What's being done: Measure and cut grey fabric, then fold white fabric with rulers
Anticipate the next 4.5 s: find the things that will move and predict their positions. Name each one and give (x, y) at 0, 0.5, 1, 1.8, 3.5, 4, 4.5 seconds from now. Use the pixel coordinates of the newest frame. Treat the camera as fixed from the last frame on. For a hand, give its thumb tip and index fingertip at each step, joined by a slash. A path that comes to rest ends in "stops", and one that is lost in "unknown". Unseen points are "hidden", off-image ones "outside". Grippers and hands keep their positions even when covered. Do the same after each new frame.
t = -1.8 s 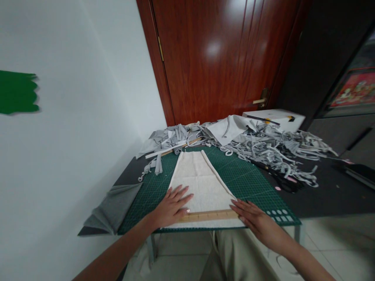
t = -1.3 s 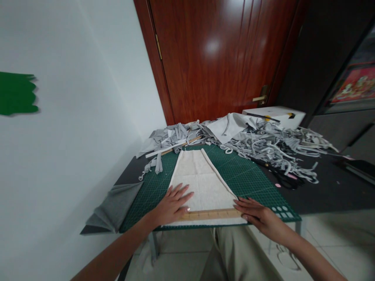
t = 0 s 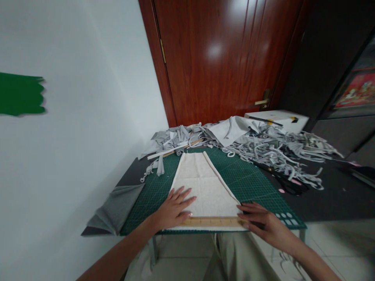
long wide wooden ruler: (208, 222) (202, 225) (197, 224) (193, 225) hidden hidden hidden
short narrow wooden ruler: (183, 148) (183, 148) (183, 148) (183, 148) (182, 157) (177, 171) (174, 173)
left hand: (189, 214)/(195, 199) (188, 218)/(195, 200) (187, 221)/(195, 200) (185, 222)/(192, 202) (177, 180)/(182, 165) (170, 204)/(173, 187) (171, 198)/(173, 187)
right hand: (244, 224)/(236, 216) (176, 175)/(174, 170) (174, 164)/(175, 159) (171, 164)/(175, 157) (174, 164)/(174, 159) (176, 163)/(176, 159) (179, 158)/(177, 152)

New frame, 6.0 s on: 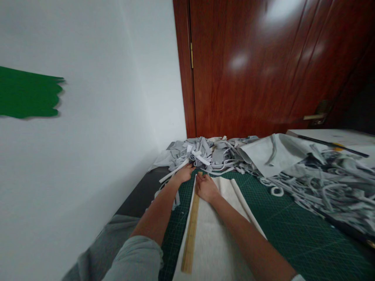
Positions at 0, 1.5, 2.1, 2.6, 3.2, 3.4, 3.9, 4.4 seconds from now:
short narrow wooden ruler: (193, 219) (196, 221) (196, 221) (195, 220) (196, 213) (196, 213) (197, 209) (197, 209)
left hand: (191, 173)/(198, 170) (198, 189)/(200, 179) (199, 189)/(201, 180) (198, 189)/(201, 180) (199, 189)/(201, 179) (199, 189)/(201, 179) (200, 190)/(202, 180) outside/(229, 265)
right hand: (197, 184)/(196, 178) (202, 182)/(201, 173) (187, 170)/(189, 166) (184, 169)/(185, 165) (232, 245)/(226, 218) (236, 243)/(228, 219) (192, 229)/(192, 208) (193, 230)/(191, 212)

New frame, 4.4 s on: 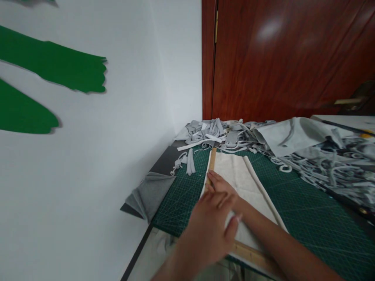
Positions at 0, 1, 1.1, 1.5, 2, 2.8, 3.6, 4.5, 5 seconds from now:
long wide wooden ruler: (245, 252) (240, 254) (240, 254) (239, 254) (228, 219) stops
left hand: (236, 214)/(236, 195) (241, 261)/(235, 236) (241, 261)/(234, 236) (235, 259)/(232, 237) (228, 231)/(228, 212) (234, 241)/(231, 215) (210, 152)/(209, 147) stops

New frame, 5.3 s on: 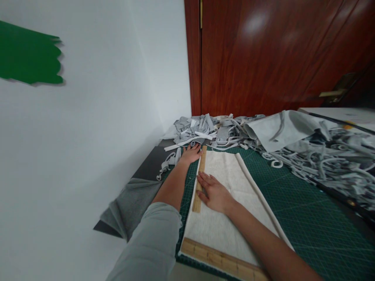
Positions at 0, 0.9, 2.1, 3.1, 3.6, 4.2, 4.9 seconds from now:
long wide wooden ruler: (227, 263) (227, 263) (227, 263) (227, 263) (256, 280) (252, 266) (255, 259)
right hand: (198, 193)/(197, 176) (196, 194)/(197, 177) (196, 194)/(196, 177) (246, 234)/(241, 206) outside/(221, 265) (229, 263)/(212, 248) (233, 253)/(208, 240)

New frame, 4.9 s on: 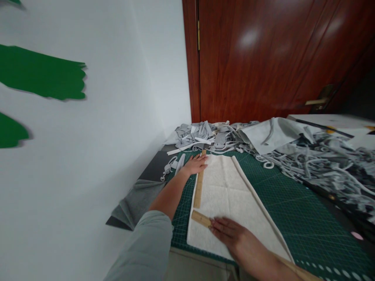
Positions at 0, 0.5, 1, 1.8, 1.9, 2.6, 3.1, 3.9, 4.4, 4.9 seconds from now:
long wide wooden ruler: (249, 246) (251, 254) (250, 257) (251, 256) (251, 257) (247, 254) (247, 254) (253, 257) stops
right hand: (230, 241)/(208, 231) (230, 262)/(208, 247) (227, 267)/(207, 251) (227, 268)/(208, 252) (227, 268)/(207, 252) (247, 225)/(246, 201) (250, 225)/(248, 202) (233, 250)/(216, 236) (233, 253)/(214, 239) (229, 256)/(211, 237)

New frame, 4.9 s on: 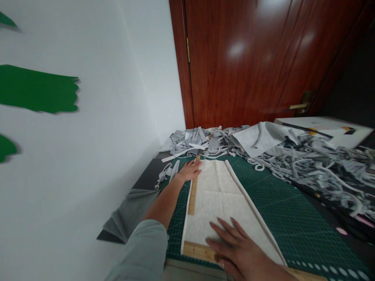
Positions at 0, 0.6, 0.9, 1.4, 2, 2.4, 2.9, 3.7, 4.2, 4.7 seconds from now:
right hand: (224, 264)/(206, 245) (189, 252)/(183, 224) (184, 257)/(179, 229) (174, 266)/(173, 236) (189, 222)/(187, 203) stops

